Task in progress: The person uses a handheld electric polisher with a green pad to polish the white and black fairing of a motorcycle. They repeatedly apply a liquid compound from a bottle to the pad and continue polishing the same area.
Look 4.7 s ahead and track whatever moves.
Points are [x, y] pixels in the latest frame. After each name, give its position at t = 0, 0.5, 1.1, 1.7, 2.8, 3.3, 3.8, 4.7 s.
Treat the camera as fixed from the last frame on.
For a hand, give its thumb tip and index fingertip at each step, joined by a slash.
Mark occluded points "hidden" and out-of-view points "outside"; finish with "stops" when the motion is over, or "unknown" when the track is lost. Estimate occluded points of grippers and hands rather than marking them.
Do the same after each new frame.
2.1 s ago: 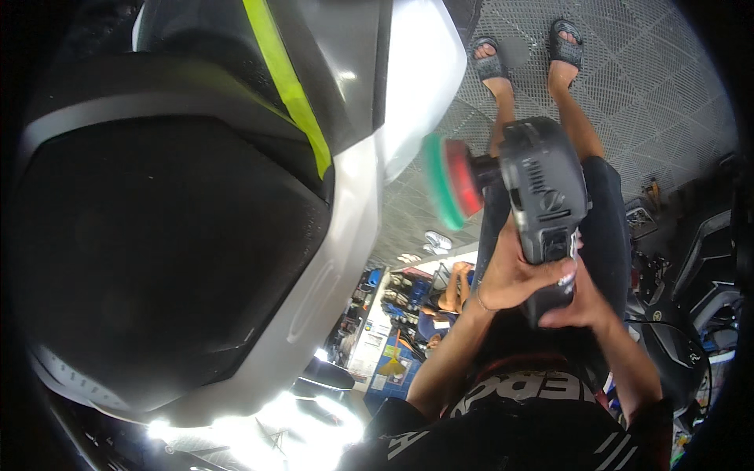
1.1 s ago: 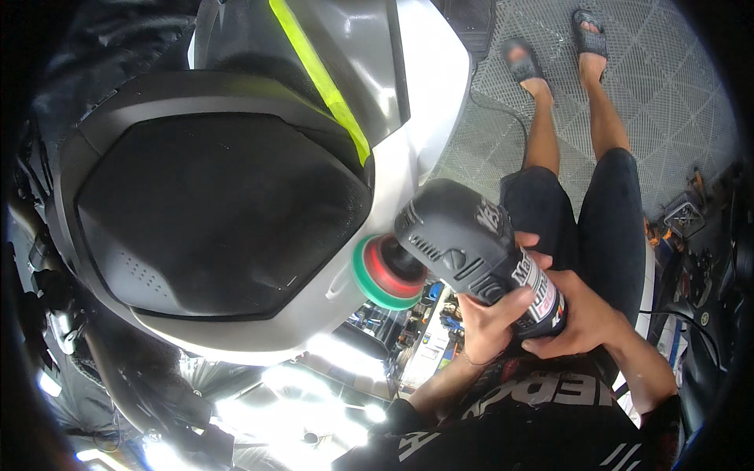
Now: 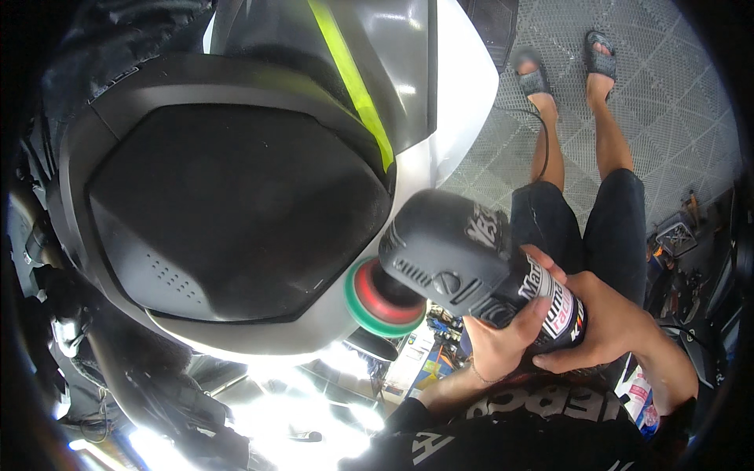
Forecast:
black electric polisher with green pad and stickers: [481, 268] [488, 256] [494, 251] [492, 279] [517, 254] [516, 261] [504, 263] [482, 273]
left hand: [539, 299]/[534, 253] [543, 283]/[539, 243] [542, 274]/[540, 242] [540, 309]/[534, 273] [520, 292]/[556, 233] [550, 283]/[555, 256] [543, 290]/[538, 257] [557, 307]/[536, 243]
right hand: [541, 365]/[541, 326] [547, 356]/[547, 319] [543, 347]/[544, 316] [528, 363]/[527, 328] [530, 349]/[569, 306] [539, 351]/[544, 324] [528, 348]/[530, 322] [555, 359]/[547, 315]

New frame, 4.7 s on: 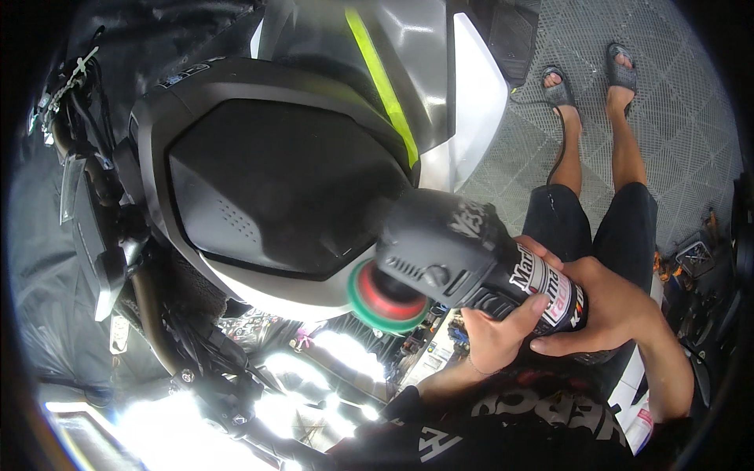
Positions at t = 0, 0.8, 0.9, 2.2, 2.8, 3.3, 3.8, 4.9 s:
black electric polisher with green pad and stickers: [477, 265] [476, 285] [481, 286] [508, 222] [492, 215] [489, 213] [502, 213] [514, 184]
left hand: [542, 299]/[530, 242] [522, 331]/[527, 277] [524, 328]/[528, 277] [517, 269]/[547, 222] [487, 265]/[527, 218] [479, 257]/[532, 216] [489, 262]/[540, 219] [567, 239]/[563, 157]
right hand: [539, 350]/[537, 310] [507, 361]/[514, 317] [508, 360]/[516, 318] [533, 295]/[575, 253] [532, 279]/[566, 251] [532, 283]/[566, 257] [530, 283]/[572, 249] [573, 262]/[590, 179]

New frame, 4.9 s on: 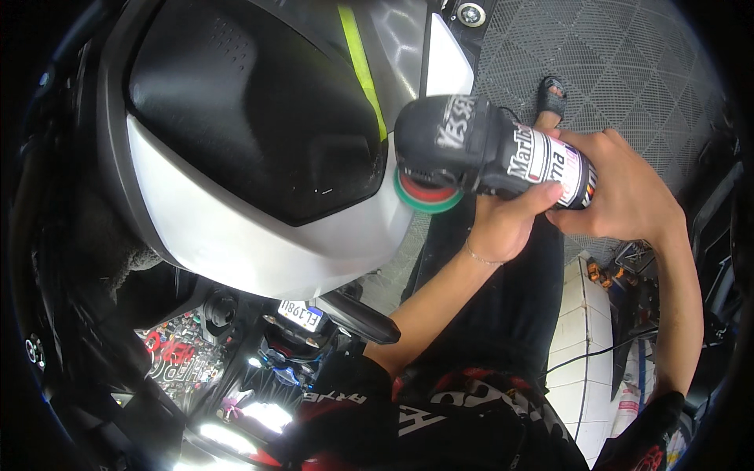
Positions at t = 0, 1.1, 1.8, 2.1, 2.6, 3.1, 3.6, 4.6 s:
black electric polisher with green pad and stickers: [489, 153] [483, 179] [484, 183] [490, 193] [481, 177] [492, 164] [482, 197] [498, 204]
left hand: [554, 187]/[532, 121] [554, 223]/[538, 163] [543, 234]/[533, 167] [549, 245]/[536, 177] [528, 237]/[532, 165] [521, 227]/[542, 148] [526, 254]/[538, 186] [500, 240]/[534, 202]
right hand: [563, 215]/[557, 141] [555, 254]/[547, 201] [547, 259]/[546, 200] [553, 267]/[555, 209] [542, 256]/[557, 205] [550, 248]/[573, 203] [543, 285]/[562, 224] [507, 297]/[526, 245]

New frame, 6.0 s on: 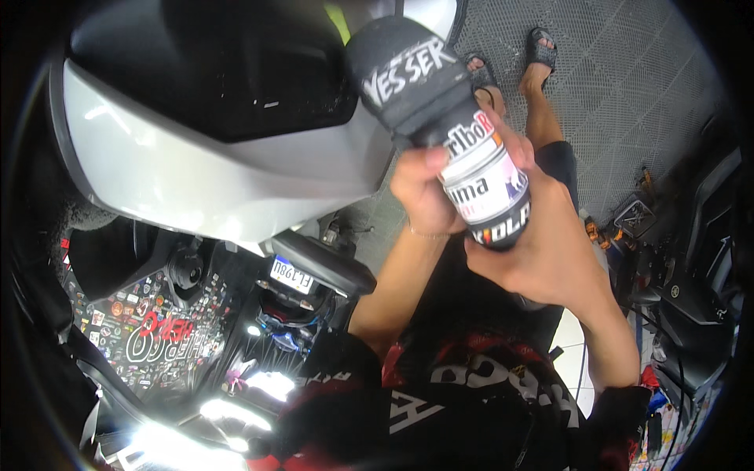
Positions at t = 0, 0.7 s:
black electric polisher with green pad and stickers: [441, 120] [460, 142]
left hand: [406, 145]/[499, 116] [467, 168]/[515, 149]
right hand: [480, 237]/[488, 184] [487, 266]/[494, 193]

